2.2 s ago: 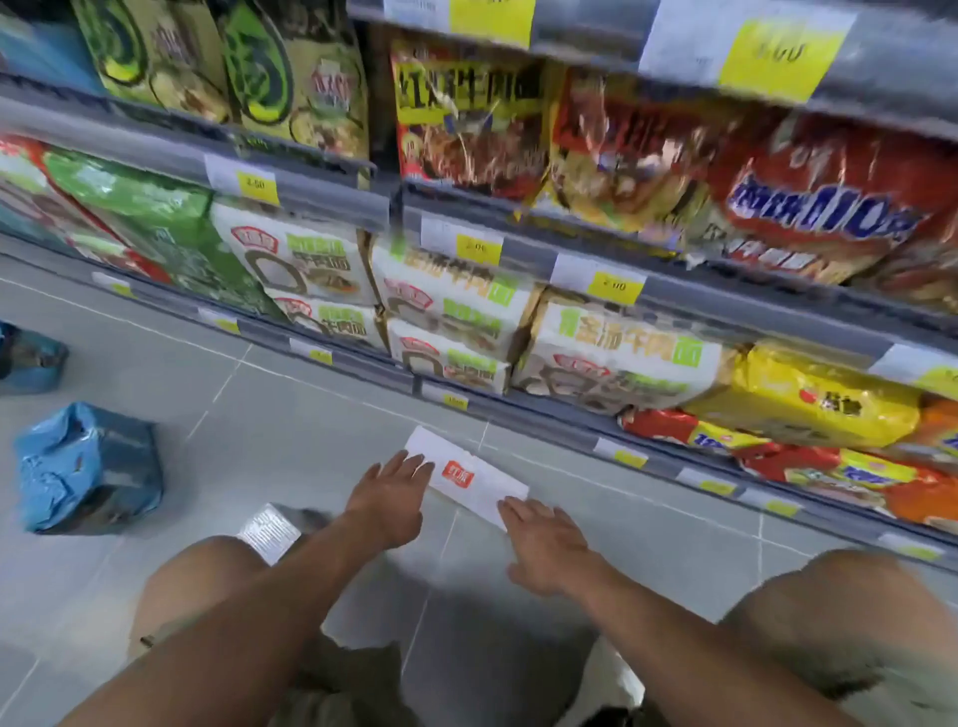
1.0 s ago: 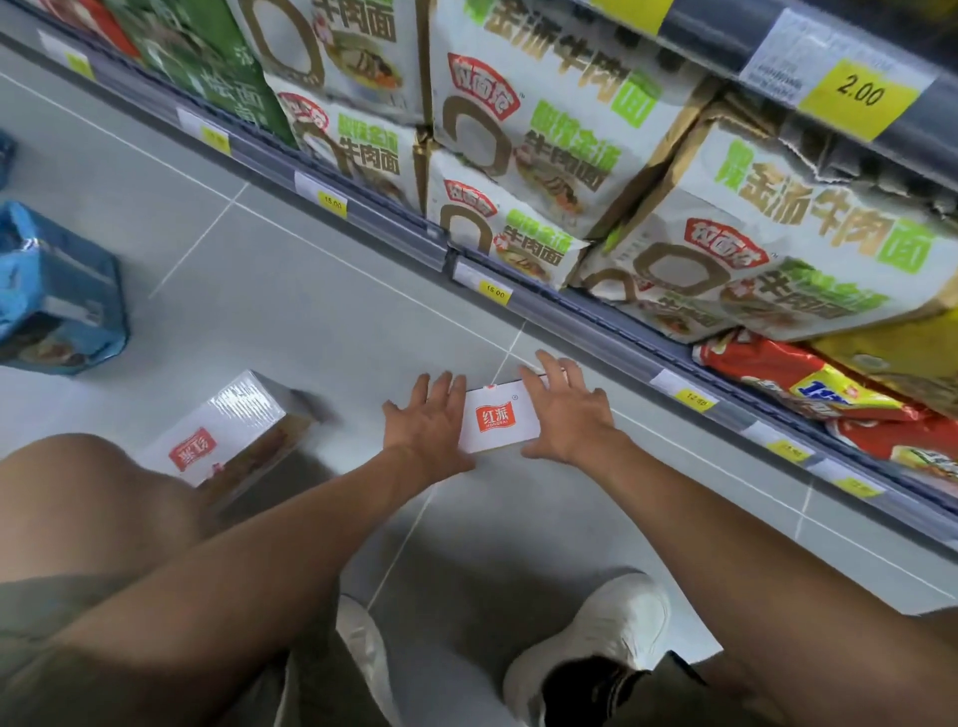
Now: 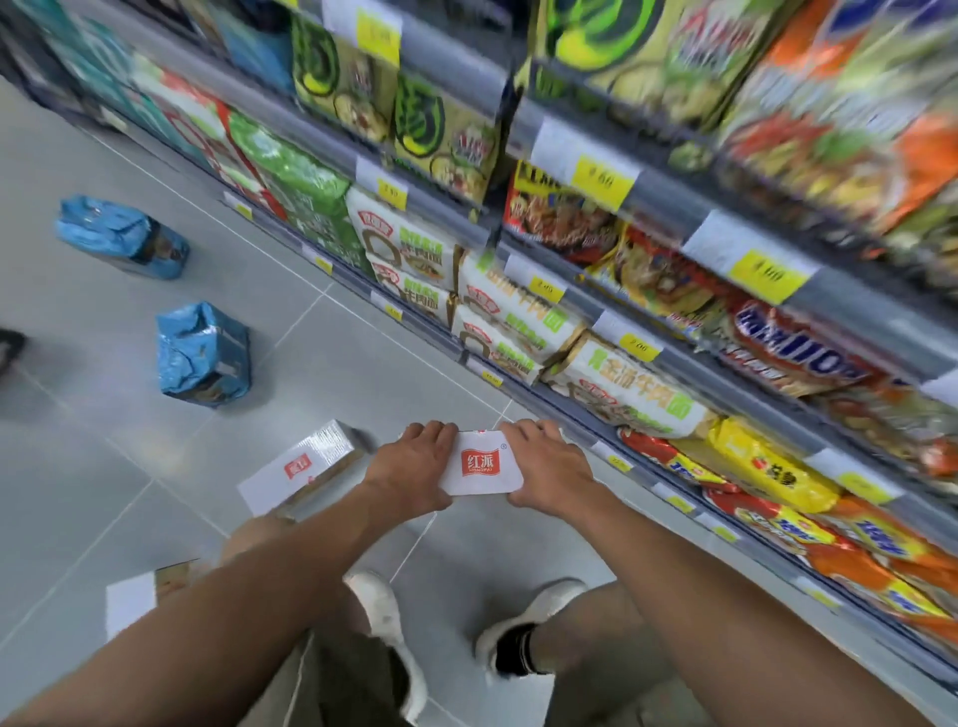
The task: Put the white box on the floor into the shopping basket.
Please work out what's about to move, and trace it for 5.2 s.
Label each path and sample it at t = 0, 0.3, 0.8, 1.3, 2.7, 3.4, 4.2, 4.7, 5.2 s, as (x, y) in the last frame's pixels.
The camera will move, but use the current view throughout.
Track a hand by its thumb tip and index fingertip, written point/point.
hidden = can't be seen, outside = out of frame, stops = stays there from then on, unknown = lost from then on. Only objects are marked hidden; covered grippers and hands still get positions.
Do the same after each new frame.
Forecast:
white box with red logo: (481, 462) (479, 452) (735, 392) outside hidden hidden hidden hidden hidden
left hand: (454, 493)/(453, 426) (442, 507)/(442, 383) (652, 474)/(654, 251) outside unknown
right hand: (510, 496)/(504, 427) (524, 513)/(521, 389) (836, 523)/(807, 279) outside unknown

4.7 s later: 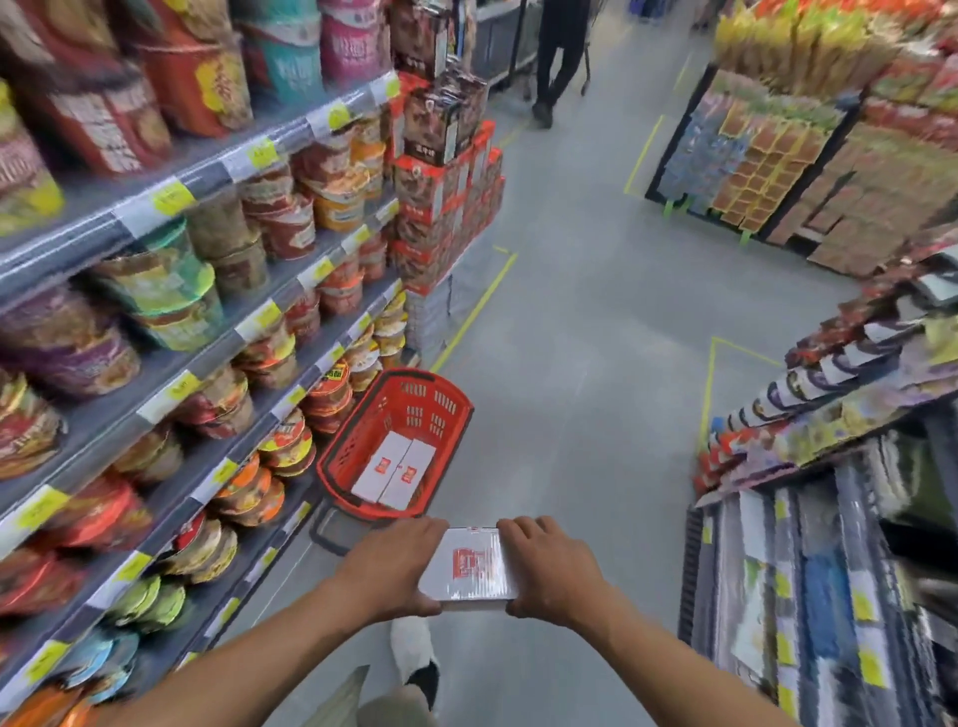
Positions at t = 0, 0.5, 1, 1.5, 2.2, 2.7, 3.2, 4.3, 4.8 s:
white box with red logo: (470, 565) (435, 415) (402, 373) (380, 392) (375, 438) (377, 425) (377, 425) hidden hidden
left hand: (454, 604)/(454, 534) (424, 435)/(403, 384) (409, 391)/(365, 368) (384, 409)/(344, 390) (377, 459)/(347, 441) (372, 434)/(333, 416) (372, 360)/(318, 333) (360, 685)/outside outside
right hand: (504, 597)/(502, 524) (469, 424)/(446, 380) (426, 369)/(388, 343) (407, 382)/(369, 362) (392, 428)/(367, 413) (395, 423)/(365, 396) (373, 346)/(348, 307) (327, 621)/(156, 651) outside

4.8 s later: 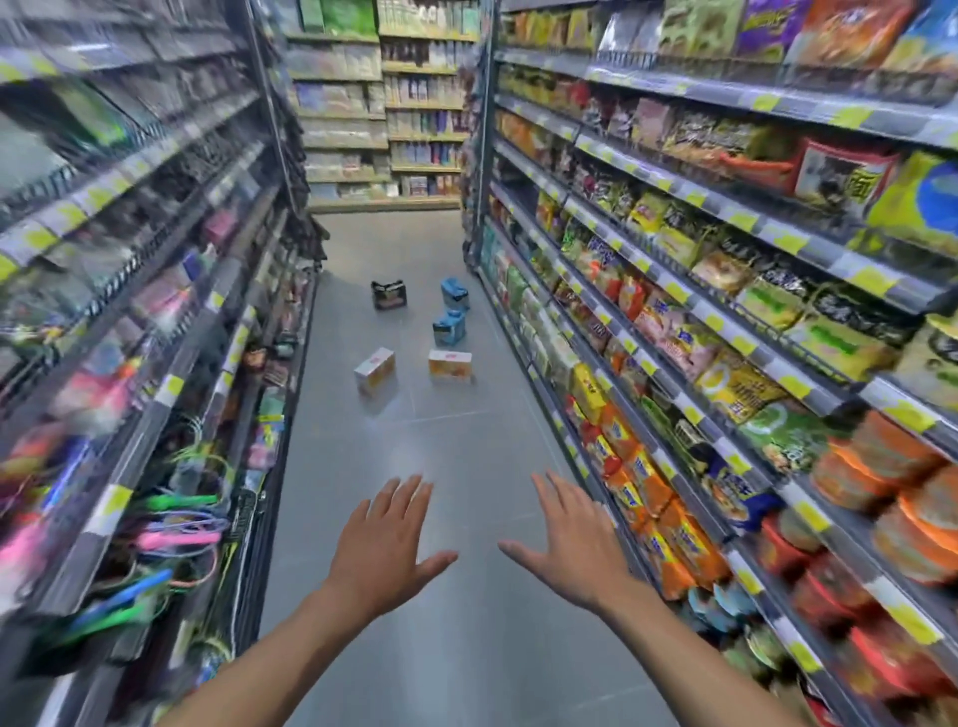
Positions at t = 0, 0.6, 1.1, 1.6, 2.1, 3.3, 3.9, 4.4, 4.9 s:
white box with red logo: (451, 364) (451, 364) (451, 364) (451, 364) (451, 364) (451, 364) (450, 364) (450, 361) (439, 279)
left hand: (451, 555)/(420, 500) (438, 376)/(413, 340) (461, 215)/(432, 191) (433, 203)/(414, 179) (441, 210)/(428, 193) (441, 274)/(437, 265) (443, 356)/(444, 342) (443, 349)/(442, 340) (433, 261)/(430, 253)
right hand: (503, 536)/(538, 468) (458, 377)/(484, 335) (462, 210)/(479, 177) (444, 194)/(459, 172) (458, 206)/(471, 188) (457, 271)/(465, 263) (453, 357)/(458, 342) (451, 350)/(456, 342) (445, 269)/(446, 256)

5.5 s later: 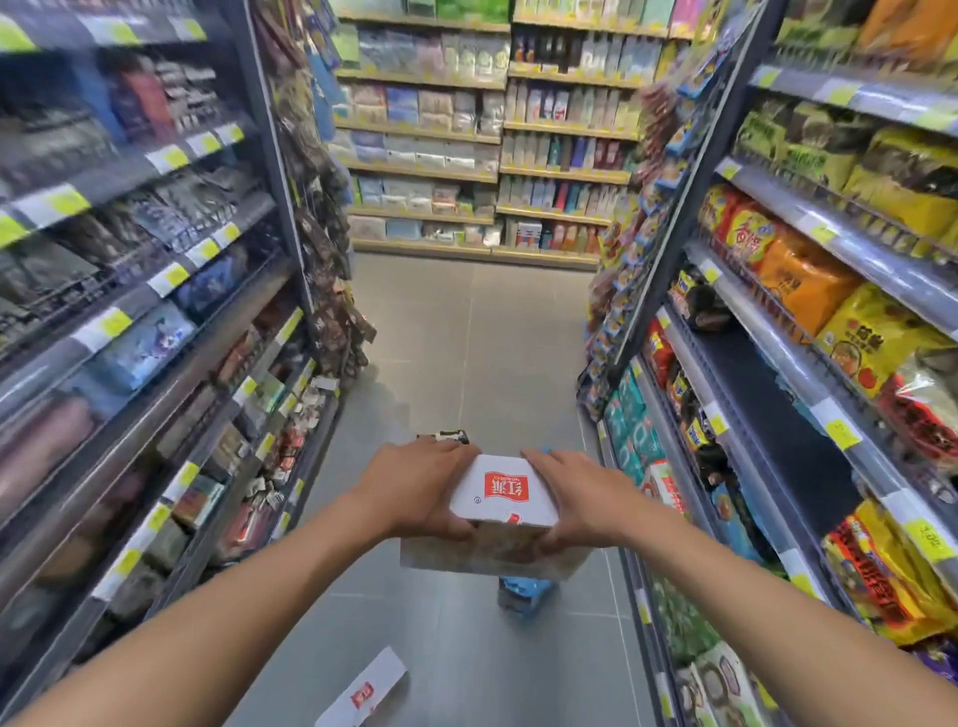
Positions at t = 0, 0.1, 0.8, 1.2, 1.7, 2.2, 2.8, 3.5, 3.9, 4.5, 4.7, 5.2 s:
white box with red logo: (501, 510) (472, 484) (106, 698) hidden hidden hidden hidden hidden hidden hidden hidden hidden
left hand: (478, 530)/(478, 454) (448, 505)/(450, 427) outside unknown
right hand: (528, 541)/(520, 448) (498, 515)/(485, 425) (200, 677)/(108, 620) unknown

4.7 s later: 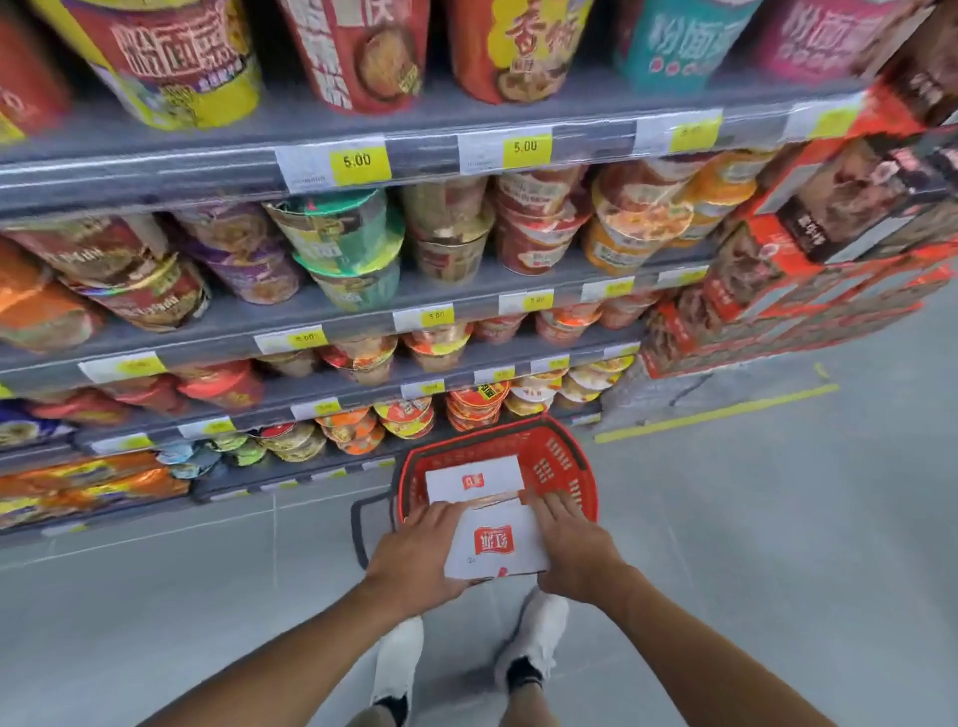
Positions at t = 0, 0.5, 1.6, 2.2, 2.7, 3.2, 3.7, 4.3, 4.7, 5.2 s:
white box with red logo: (493, 541) (495, 512) (482, 520) (482, 520) hidden hidden hidden hidden hidden hidden
left hand: (480, 577)/(466, 500) (482, 541)/(465, 489) (450, 515)/(443, 463) (366, 469)/(296, 398) outside unknown
right hand: (538, 569)/(528, 487) (524, 522)/(515, 473) (493, 505)/(496, 450) (403, 447)/(408, 336) outside unknown

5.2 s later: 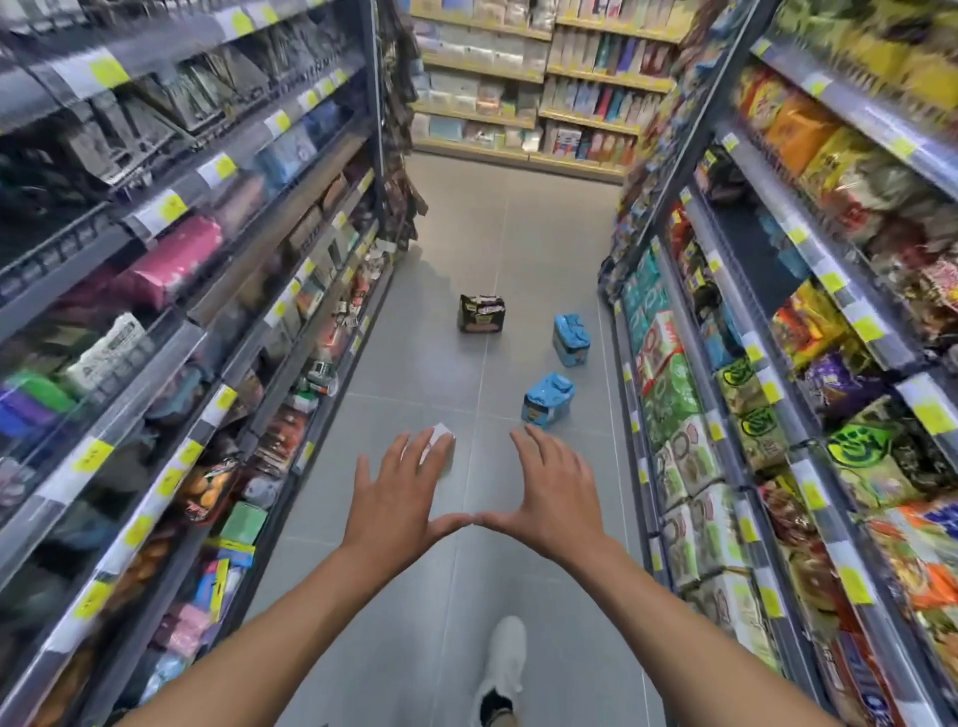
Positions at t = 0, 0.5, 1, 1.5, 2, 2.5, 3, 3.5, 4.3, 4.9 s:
white box with red logo: (439, 445) (439, 445) (439, 445) (439, 445) (424, 454) (422, 427) (413, 315) (374, 277) (312, 574) outside
left hand: (473, 519)/(441, 444) (470, 358)/(426, 331) (428, 342)/(392, 316) (435, 406)/(402, 389) (433, 451)/(408, 439) (430, 417)/(406, 409) (424, 296)/(394, 289) (391, 256)/(350, 249) (364, 521)/(286, 617) outside
right hand: (464, 514)/(514, 429) (464, 359)/(479, 308) (422, 339)/(427, 303) (432, 409)/(425, 377) (433, 455)/(418, 431) (428, 425)/(419, 405) (422, 305)/(407, 285) (391, 268)/(365, 250) (375, 532)/(288, 565) outside

